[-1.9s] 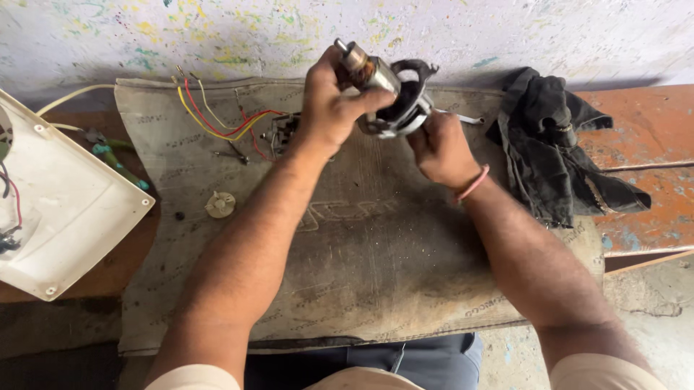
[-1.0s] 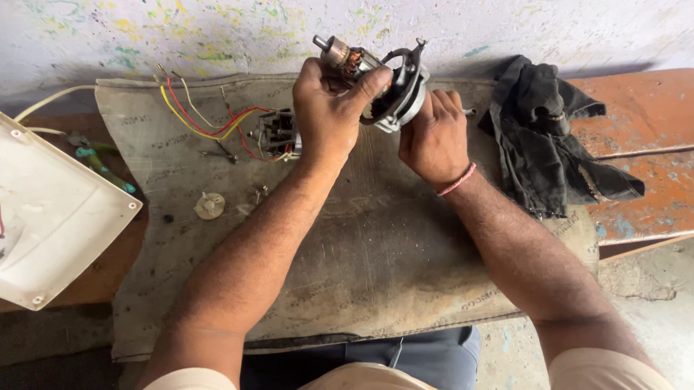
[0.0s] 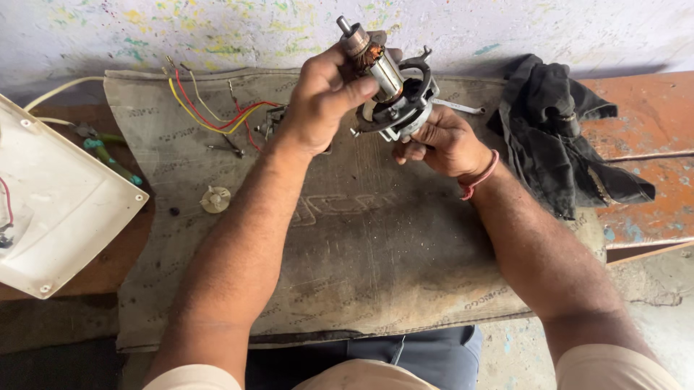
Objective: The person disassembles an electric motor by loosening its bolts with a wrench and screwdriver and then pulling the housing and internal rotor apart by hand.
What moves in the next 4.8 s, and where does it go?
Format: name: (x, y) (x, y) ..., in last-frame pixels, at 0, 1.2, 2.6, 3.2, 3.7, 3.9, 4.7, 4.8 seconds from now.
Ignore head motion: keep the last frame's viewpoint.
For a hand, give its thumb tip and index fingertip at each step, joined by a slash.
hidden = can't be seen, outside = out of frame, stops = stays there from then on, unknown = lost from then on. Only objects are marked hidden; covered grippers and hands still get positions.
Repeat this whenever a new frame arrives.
motor rotor with copper windings and steel shaft: (382, 71) (371, 60) (368, 61) (380, 77) (374, 86) (377, 85) (371, 81) (365, 62)
round metal motor end bracket: (400, 105) (403, 86) (398, 92) (402, 106) (395, 120) (395, 118) (392, 111) (396, 91)
left hand: (378, 87)/(389, 55) (384, 73)/(357, 64) (384, 75)/(355, 56) (393, 96)/(377, 62) (359, 109)/(382, 62) (367, 111)/(376, 63) (380, 105)/(367, 67) (382, 73)/(360, 61)
right hand: (415, 123)/(404, 134) (418, 117)/(415, 95) (410, 120)/(403, 113) (405, 131)/(400, 135) (405, 146)/(392, 155) (403, 145)/(392, 156) (398, 142)/(392, 148) (410, 120)/(406, 109)

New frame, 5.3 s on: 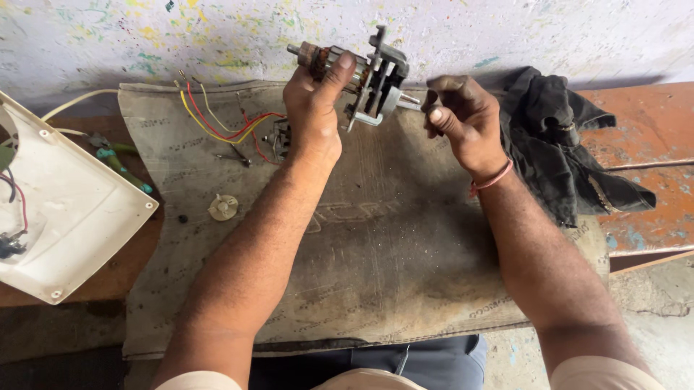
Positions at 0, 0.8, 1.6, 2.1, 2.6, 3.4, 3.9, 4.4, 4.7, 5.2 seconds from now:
motor rotor with copper windings and steel shaft: (345, 67) (367, 79) (381, 86) (378, 86) (361, 75) (378, 79) (379, 84) (377, 96) (377, 75) (345, 70)
round metal motor end bracket: (382, 82) (398, 101) (404, 117) (398, 119) (394, 100) (401, 106) (400, 111) (399, 127) (407, 98) (376, 79)
small dark piece of sandpaper: (433, 102) (432, 113) hidden hidden hidden hidden hidden hidden hidden (446, 92)
left hand: (343, 63)/(337, 58) (373, 85)/(359, 76) (383, 101)/(373, 78) (380, 101)/(376, 64) (374, 82)/(352, 73) (379, 86)/(360, 70) (383, 93)/(367, 69) (355, 110)/(379, 70) (385, 82)/(368, 65) (332, 56)/(332, 65)
right hand: (436, 109)/(434, 96) (418, 119)/(416, 130) (415, 138)/(414, 156) (406, 147)/(402, 153) (410, 129)/(412, 118) (407, 135)/(402, 134) (410, 138)/(407, 140) (412, 160)/(408, 162) (423, 127)/(417, 115) (447, 98)/(443, 99)

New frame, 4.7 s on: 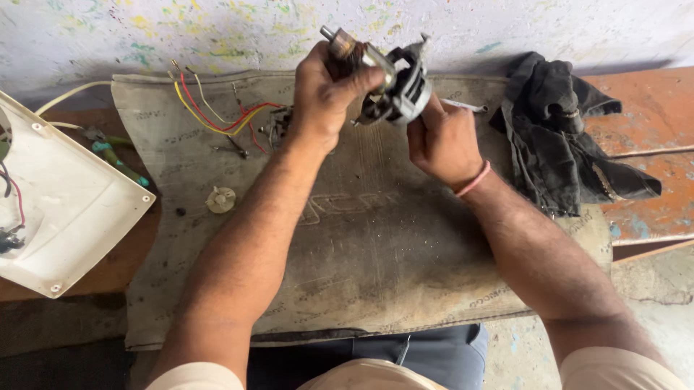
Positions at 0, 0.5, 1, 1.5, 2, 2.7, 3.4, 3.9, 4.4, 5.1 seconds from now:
motor rotor with copper windings and steel shaft: (370, 65) (337, 60) (351, 68) (353, 72) (348, 69) (352, 68) (356, 71) (366, 76) (373, 84) (355, 92)
round metal motor end bracket: (401, 89) (369, 69) (382, 82) (383, 86) (377, 84) (382, 86) (388, 94) (398, 105) (402, 110) (377, 132)
small dark piece of sandpaper: hidden (442, 82) (423, 96) (418, 98) (421, 101) (415, 109) (413, 126) hidden hidden hidden
left hand: (378, 73)/(361, 55) (323, 46)/(324, 56) (337, 55)/(339, 59) (338, 57)/(338, 59) (336, 56)/(336, 61) (336, 58)/(337, 59) (340, 64)/(343, 55) (350, 73)/(354, 61) (364, 83)/(365, 67) (332, 115)/(357, 65)
right hand: (418, 118)/(412, 106) (443, 88)/(439, 89) (432, 102)/(425, 89) (426, 108)/(428, 94) (420, 112)/(422, 92) (399, 116)/(401, 113) (400, 120)/(406, 109) (409, 135)/(414, 135) (418, 139)/(420, 130) (406, 159)/(400, 166)

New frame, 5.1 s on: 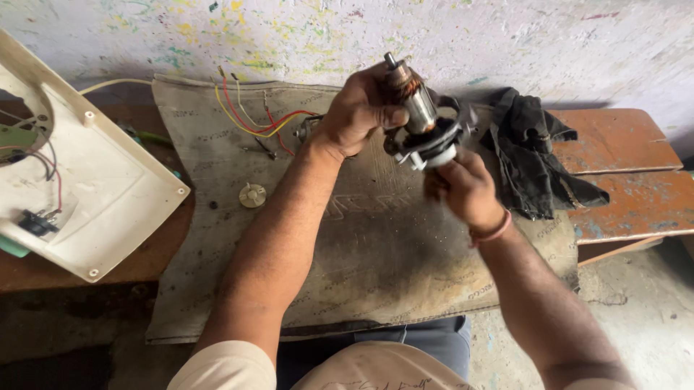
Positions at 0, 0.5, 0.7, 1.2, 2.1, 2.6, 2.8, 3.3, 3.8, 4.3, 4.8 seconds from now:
motor rotor with copper windings and steel shaft: (418, 106) (432, 97) (423, 106) (418, 96) (421, 94) (404, 89) (410, 88) (400, 86) (404, 90) (403, 89) (398, 88)
round metal motor end bracket: (432, 138) (451, 130) (442, 139) (442, 124) (448, 122) (430, 115) (434, 113) (425, 109) (427, 114) (422, 117) (422, 112)
small dark piece of sandpaper: hidden hidden hidden (467, 149) (469, 154) (459, 138) (461, 144) (450, 132) (442, 141) (437, 146) (449, 130)
left hand: (403, 121)/(416, 86) (406, 104)/(412, 93) (401, 119)/(424, 89) (405, 105)/(411, 86) (408, 105)/(416, 94) (404, 91)/(403, 89) (400, 95)/(402, 83) (399, 85)/(396, 92) (393, 102)/(402, 76) (393, 94)/(400, 79) (396, 96)/(394, 88)
right hand: (435, 166)/(430, 171) (461, 161)/(455, 175) (461, 163)/(448, 171) (451, 141)/(459, 139) (461, 145)/(464, 152) (447, 129)/(449, 140) (449, 130)/(455, 136) (444, 131)/(446, 137) (442, 130)/(454, 128) (434, 133)/(447, 131) (438, 133)/(445, 141)

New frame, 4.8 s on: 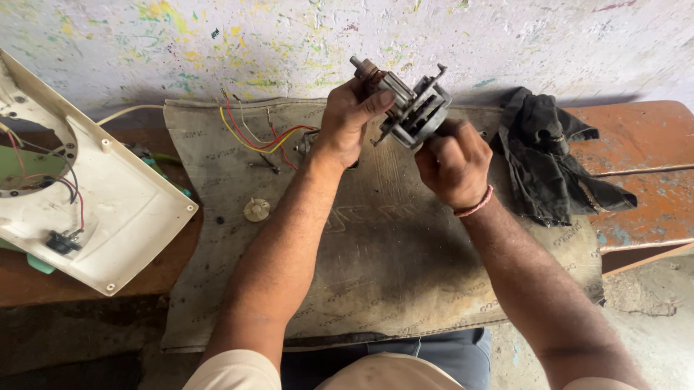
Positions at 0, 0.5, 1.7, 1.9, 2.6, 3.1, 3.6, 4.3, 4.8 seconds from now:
motor rotor with copper windings and steel shaft: (391, 93) (397, 93) (393, 99) (393, 94) (389, 103) (378, 92) (360, 84) (406, 107) (402, 128)
round metal motor end bracket: (418, 115) (425, 111) (414, 123) (419, 115) (412, 123) (407, 113) (391, 91) (437, 99) (422, 106)
small dark piece of sandpaper: (442, 133) (452, 146) (434, 152) (443, 136) (434, 139) (429, 141) (426, 163) stops
left hand: (388, 101)/(389, 93) (393, 100)/(396, 91) (379, 112)/(391, 86) (389, 95)/(389, 92) (391, 95)/(391, 94) (373, 96)/(374, 77) (351, 80)/(353, 82) (387, 115)/(393, 107) (416, 141)/(398, 124)
right hand: (434, 136)/(440, 144) (448, 134)/(446, 138) (438, 137)/(443, 140) (431, 138)/(434, 146) (432, 140)/(436, 152) (442, 126)/(438, 130) (417, 145)/(422, 113) (444, 126)/(446, 81) (440, 131)/(430, 87)

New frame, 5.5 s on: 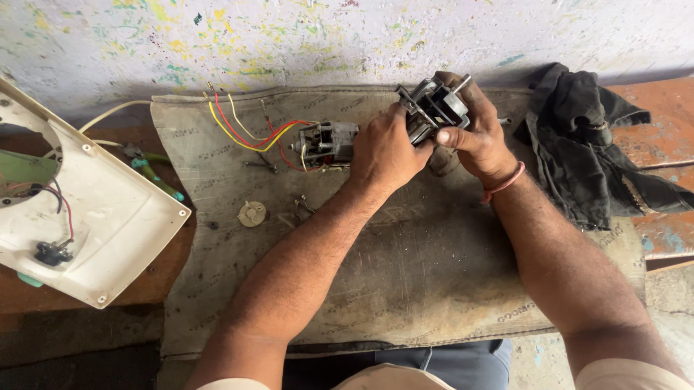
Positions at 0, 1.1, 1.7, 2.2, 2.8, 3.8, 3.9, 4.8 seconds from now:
round metal motor end bracket: (436, 106) (448, 97) (453, 99) (504, 63) (475, 79) (463, 111) stops
left hand: (430, 140)/(407, 114) (443, 144)/(415, 114) (436, 134)/(439, 139) (423, 131)/(428, 127) (421, 132)/(421, 120) (429, 132)/(410, 125) stops
right hand: (440, 137)/(441, 75) (453, 126)/(458, 72) (470, 129)/(458, 74) (549, 80)/(501, 47) (525, 66)/(473, 62) (490, 87)/(480, 101) (491, 93)/(492, 98) (463, 101)/(448, 97)

